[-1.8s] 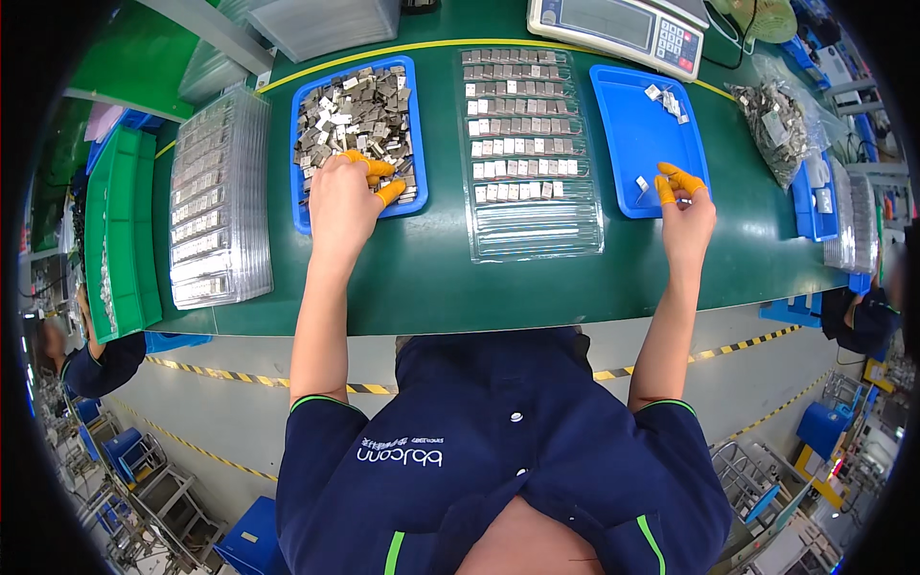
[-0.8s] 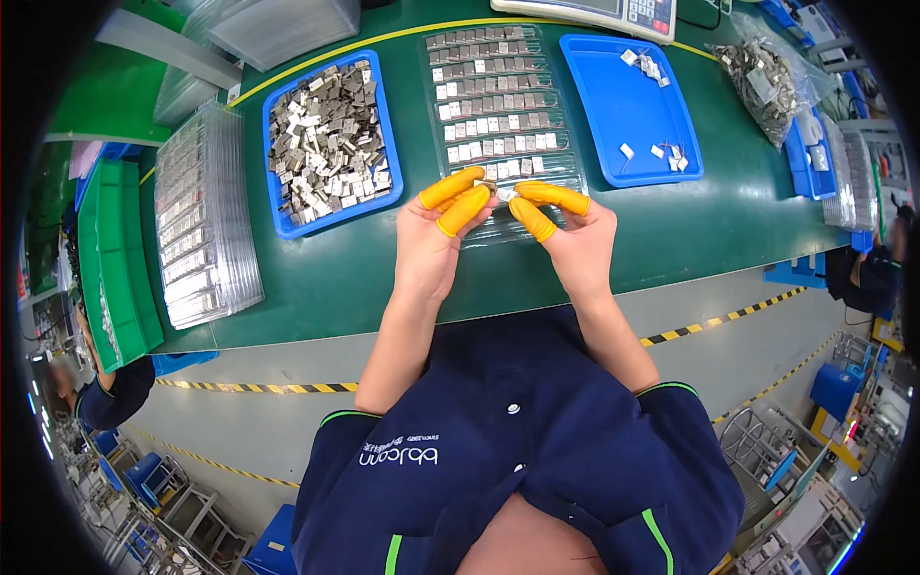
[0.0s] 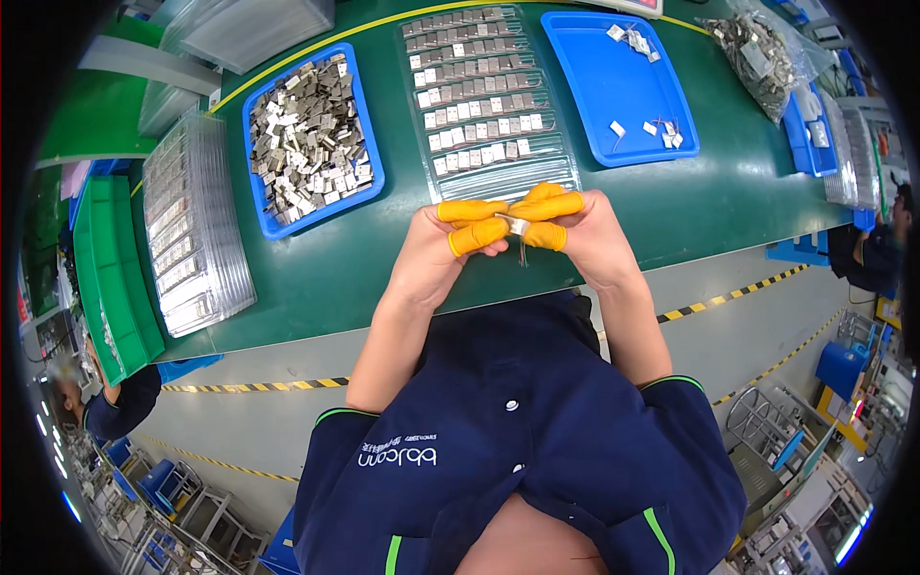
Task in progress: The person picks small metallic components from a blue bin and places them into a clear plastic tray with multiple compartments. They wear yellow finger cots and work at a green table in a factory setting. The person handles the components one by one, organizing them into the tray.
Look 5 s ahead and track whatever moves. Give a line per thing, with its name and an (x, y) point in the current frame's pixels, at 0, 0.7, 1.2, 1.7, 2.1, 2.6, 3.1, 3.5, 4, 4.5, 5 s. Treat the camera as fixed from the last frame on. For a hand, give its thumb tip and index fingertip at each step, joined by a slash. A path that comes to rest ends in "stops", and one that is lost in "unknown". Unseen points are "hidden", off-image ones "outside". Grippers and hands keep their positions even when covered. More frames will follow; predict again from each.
small metal shell: (510, 221) (535, 145) stops
small metal shell: hidden hidden hidden hidden (310, 177) (451, 186) (455, 179) (467, 194) (477, 218) (499, 212) (480, 173)
small white wired insert: (618, 129) (618, 129) (618, 129) (627, 126) (646, 125) (489, 180) (464, 203) (478, 187) (487, 217) (504, 211) (493, 182)
left hand: (493, 227)/(502, 207) (478, 213)/(471, 188) (331, 221)/(318, 206) (321, 168)/(308, 157) (326, 172)/(317, 160) (442, 208)/(431, 188) (444, 204)/(434, 178) (455, 210)/(450, 184) (465, 228)/(467, 210) (487, 218)/(491, 205) (474, 189)/(477, 166)
right hand: (520, 234)/(513, 209) (557, 157)/(555, 145) (621, 133)/(632, 124) (633, 135)/(644, 131) (654, 134)/(661, 128) (508, 191)/(503, 169) (485, 212)/(482, 186) (503, 197)/(500, 170) (500, 225)/(492, 198) (507, 223)/(506, 200) (514, 197)/(517, 179)

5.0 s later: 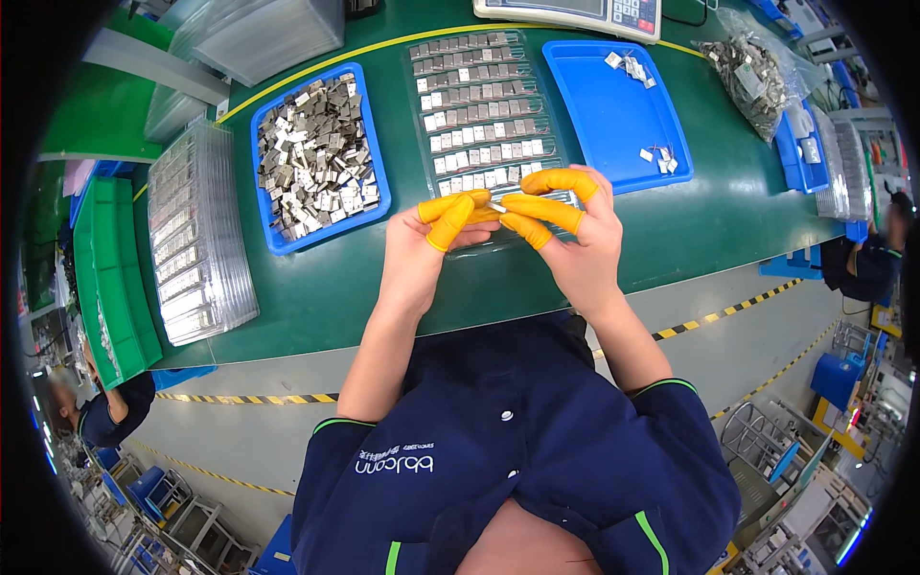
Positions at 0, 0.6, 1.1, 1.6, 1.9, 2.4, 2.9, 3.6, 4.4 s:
small metal shell: (483, 197) (495, 196) (537, 255) (530, 182) (543, 174) (547, 173) (547, 172) (546, 162) (546, 162)
left hand: (477, 213)/(480, 190) (486, 208)/(484, 178) (521, 258)/(525, 240) (523, 182)/(516, 165) (530, 183)/(521, 162) (554, 231)/(536, 179) (559, 235)/(538, 179) (558, 237)/(538, 175) (451, 234)/(429, 195)
right hand: (516, 221)/(519, 204) (507, 221)/(512, 194) (546, 266)/(532, 254) (565, 198)/(568, 170) (572, 188)/(570, 173) (579, 184)/(567, 169) (578, 184)/(565, 170) (633, 154)/(648, 131) (625, 80)/(624, 59)

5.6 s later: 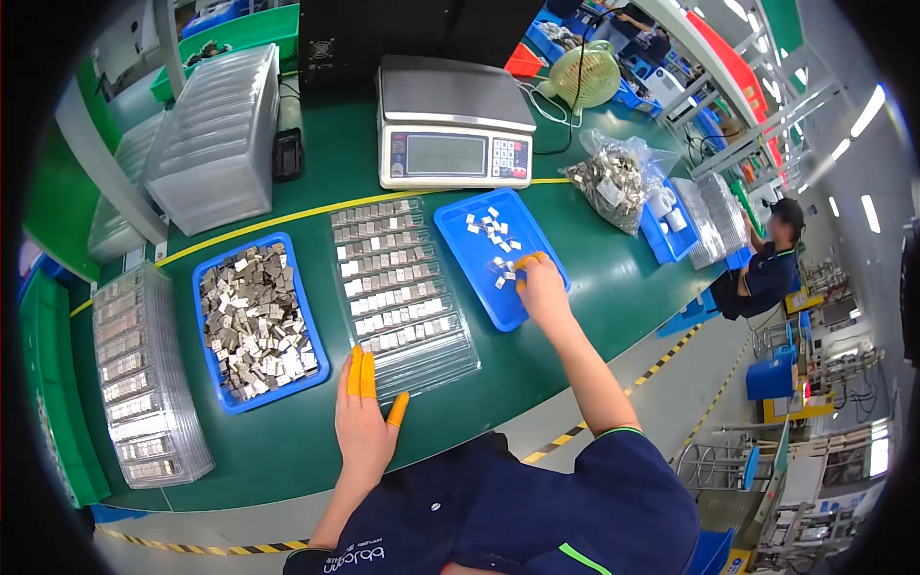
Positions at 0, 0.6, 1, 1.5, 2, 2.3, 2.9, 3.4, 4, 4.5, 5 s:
small metal shell: hidden hidden hidden (249, 342) (276, 339) (303, 335) (333, 339) (394, 347) (390, 359) (374, 343) (389, 366)
small white wired insert: hidden hidden (498, 267) (494, 267) (490, 270) (494, 274) (500, 268) (406, 333) (399, 359) (412, 327) (405, 343)
left hand: (398, 398)/(366, 359) (338, 390)/(315, 365) (275, 365)/(261, 353) (261, 337)/(249, 330) (277, 355)/(266, 339) (300, 350)/(294, 330) (336, 349)/(334, 331) (394, 362)/(383, 347) (376, 369)/(380, 346) (372, 354)/(364, 332) unknown
right hand: (516, 280)/(522, 265) (492, 264)/(498, 249) (504, 273)/(508, 256) (494, 275)/(505, 260) (486, 281)/(491, 264) (490, 279)/(493, 267) (496, 269)/(506, 259) (413, 344)/(410, 318) (409, 366)/(406, 348) (425, 345)/(420, 314) (414, 355)/(415, 336)

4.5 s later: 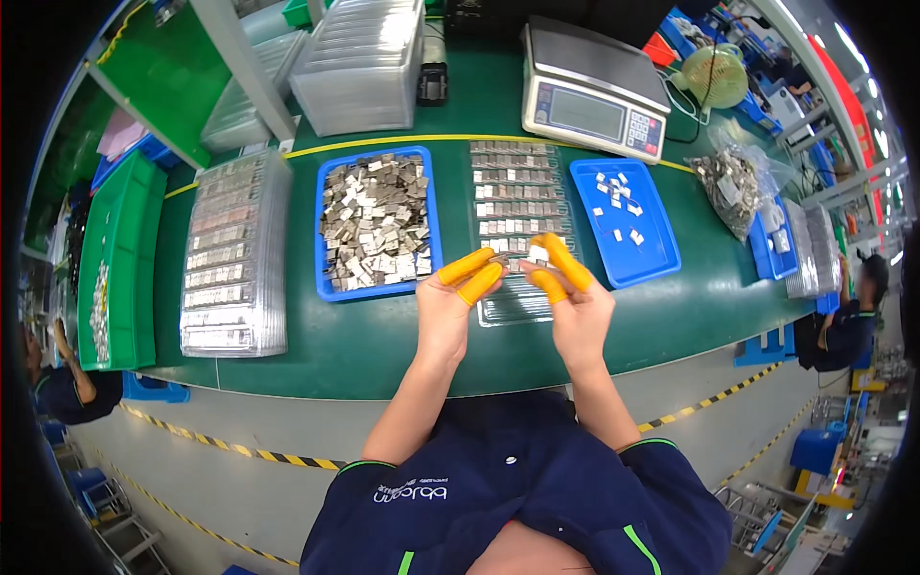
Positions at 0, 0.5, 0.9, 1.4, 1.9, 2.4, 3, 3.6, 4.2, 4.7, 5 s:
small metal shell: (499, 259) (506, 284) (512, 305) (497, 315) (491, 296) (491, 285) stops
small white wired insert: (538, 253) (525, 269) (518, 308) hidden hidden hidden hidden hidden hidden hidden hidden
small metal shell: hidden hidden hidden hidden hidden (393, 251) (456, 262) (495, 276) (505, 330) (503, 288) (498, 284)
small white wired insert: (618, 234) (618, 234) (618, 234) (618, 234) (618, 234) (618, 234) (620, 243) (526, 272) (521, 328) hidden hidden
right hand: (546, 273)/(548, 243) (531, 283)/(537, 265) (525, 319)/(524, 300) (503, 322)/(502, 308) (503, 300)/(504, 288) (624, 243)/(634, 227) (612, 243)/(620, 233) (523, 281)/(524, 261) (510, 331)/(506, 317) (514, 292)/(518, 282) (524, 289)/(528, 279)

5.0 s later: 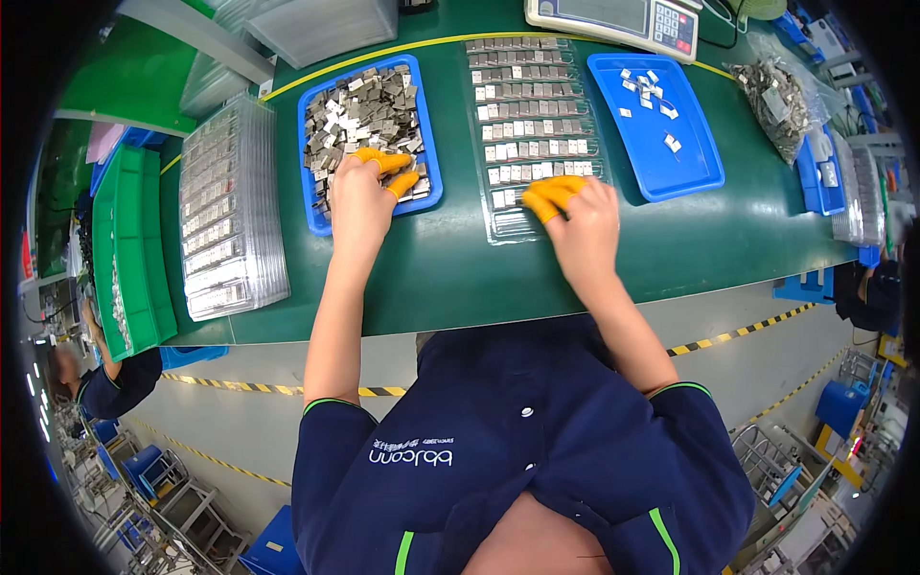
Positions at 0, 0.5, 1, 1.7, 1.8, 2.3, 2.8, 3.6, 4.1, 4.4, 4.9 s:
small metal shell: hidden hidden (395, 166) (507, 199) (508, 200) (510, 206) (537, 240) (529, 203) (522, 194) stops
small white wired insert: (625, 112) (625, 112) (651, 116) (537, 188) (528, 194) (526, 205) (546, 241) hidden hidden hidden hidden
small metal shell: hidden hidden hidden hidden hidden hidden hidden hidden hidden (399, 153) (438, 163)
left hand: (402, 179)/(387, 168) (411, 181)/(402, 172) (416, 170)/(410, 161) (497, 207)/(492, 184) (499, 210)/(494, 185) (501, 213)/(498, 194) (519, 246)/(521, 228) (461, 207)/(460, 191) (411, 157)/(389, 149) (416, 152)/(403, 141) (429, 172)/(425, 151)
right hand: (542, 201)/(546, 190) (642, 121)/(647, 107) (642, 123)/(652, 110) (541, 202)/(535, 175) (537, 204)/(534, 180) (539, 212)/(540, 196) (545, 249)/(536, 224) (542, 213)/(547, 203) (588, 180)/(593, 168) (650, 144)/(664, 125) (653, 151)/(663, 144)

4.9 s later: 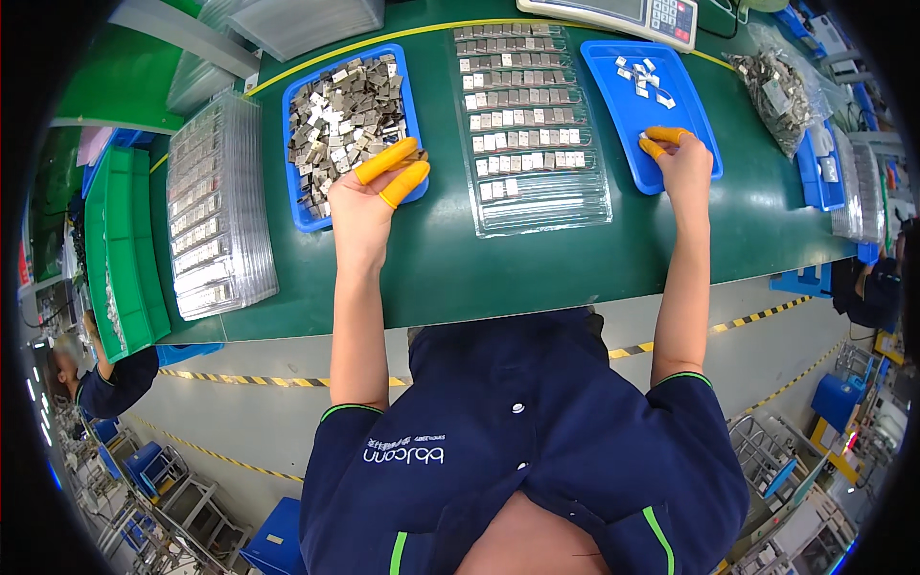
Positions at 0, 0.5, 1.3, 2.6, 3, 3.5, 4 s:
small metal shell: (423, 155) (477, 167) (517, 187) stops
small white wired insert: (654, 141) (604, 131) (538, 190) hidden hidden hidden hidden
small metal shell: hidden hidden hidden hidden hidden (355, 157) (421, 158)
left hand: (413, 165)/(410, 144) (458, 178)/(458, 156) (501, 198)/(500, 178) (372, 173)/(361, 155) (375, 169)/(368, 154) (390, 157)/(384, 143) (402, 165)/(410, 148)
right hand: (647, 141)/(658, 133) (614, 147)/(623, 117) (547, 198)/(544, 171) (537, 195)/(540, 185) (617, 150)/(620, 138) (666, 139)/(674, 128) (681, 146)/(689, 134)

